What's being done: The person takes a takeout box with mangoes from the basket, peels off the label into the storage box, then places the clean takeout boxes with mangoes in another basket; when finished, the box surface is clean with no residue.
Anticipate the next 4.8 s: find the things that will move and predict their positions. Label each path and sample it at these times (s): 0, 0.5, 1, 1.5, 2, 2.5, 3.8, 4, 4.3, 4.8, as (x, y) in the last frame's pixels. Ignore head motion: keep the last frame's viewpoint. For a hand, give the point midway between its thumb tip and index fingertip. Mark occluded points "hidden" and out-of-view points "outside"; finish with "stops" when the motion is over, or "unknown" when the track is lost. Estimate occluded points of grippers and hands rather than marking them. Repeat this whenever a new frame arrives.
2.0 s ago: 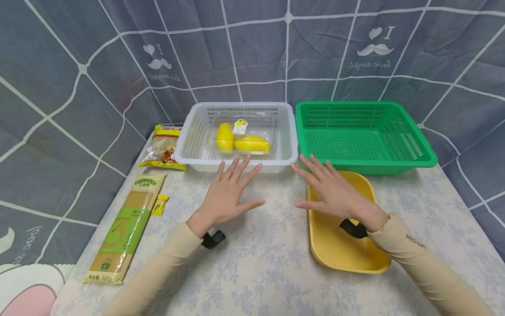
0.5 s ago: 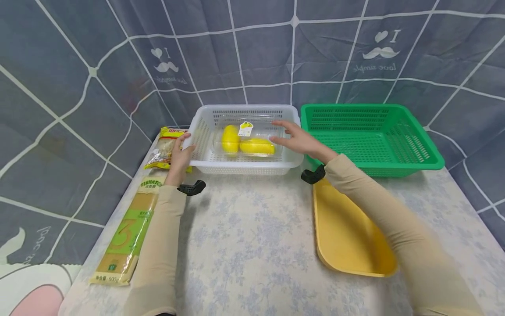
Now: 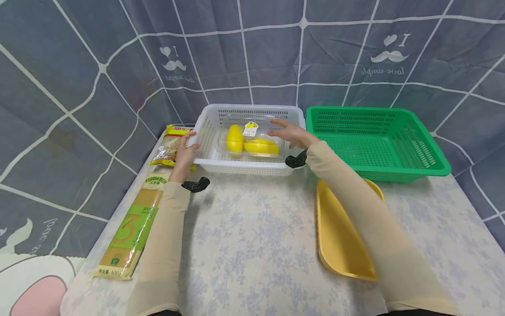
clear plastic takeout box with mangoes: (252, 139) (252, 139) (251, 139) (250, 137) (254, 126) (261, 119) (262, 207) (259, 207) (257, 209) (257, 210)
white and yellow mango label: (250, 129) (250, 130) (250, 130) (247, 128) (251, 115) (262, 112) (259, 197) (256, 197) (251, 201) (254, 203)
right hand: (266, 126) (268, 130) (267, 130) (265, 128) (272, 119) (290, 119) (293, 199) (288, 200) (281, 202) (283, 210)

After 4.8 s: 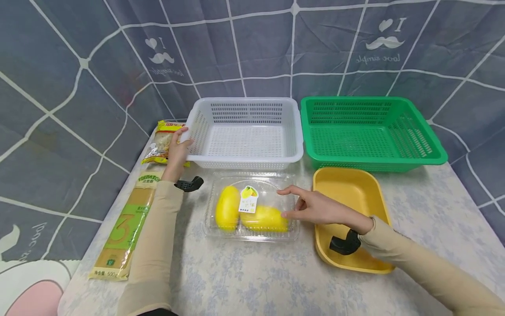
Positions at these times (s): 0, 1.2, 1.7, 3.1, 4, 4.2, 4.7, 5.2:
white and yellow mango label: (249, 200) (248, 198) (248, 198) (247, 199) (247, 199) (255, 189) (310, 183) (336, 211)
left hand: (186, 133) (232, 194) (237, 200) (238, 202) unknown
right hand: (278, 206) (286, 195) (289, 181) (246, 195) (248, 190) (257, 183) (316, 179) (336, 204)

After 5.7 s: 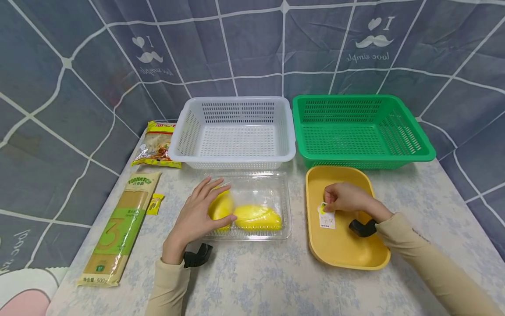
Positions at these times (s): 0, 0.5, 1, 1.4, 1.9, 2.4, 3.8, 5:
clear plastic takeout box with mangoes: (245, 207) (245, 207) (245, 207) (245, 207) (245, 207) (245, 207) (246, 207) (304, 125)
right hand: (325, 208) (325, 205) (338, 176) (397, 129) (420, 127) (414, 130) stops

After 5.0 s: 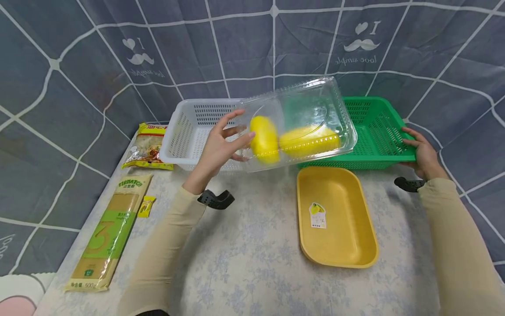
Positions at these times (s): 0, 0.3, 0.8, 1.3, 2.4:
clear plastic takeout box with mangoes: (294, 126) (318, 111) (339, 121) (341, 134) (340, 135)
left hand: (245, 123) (276, 106) (312, 109) (318, 121) (316, 123)

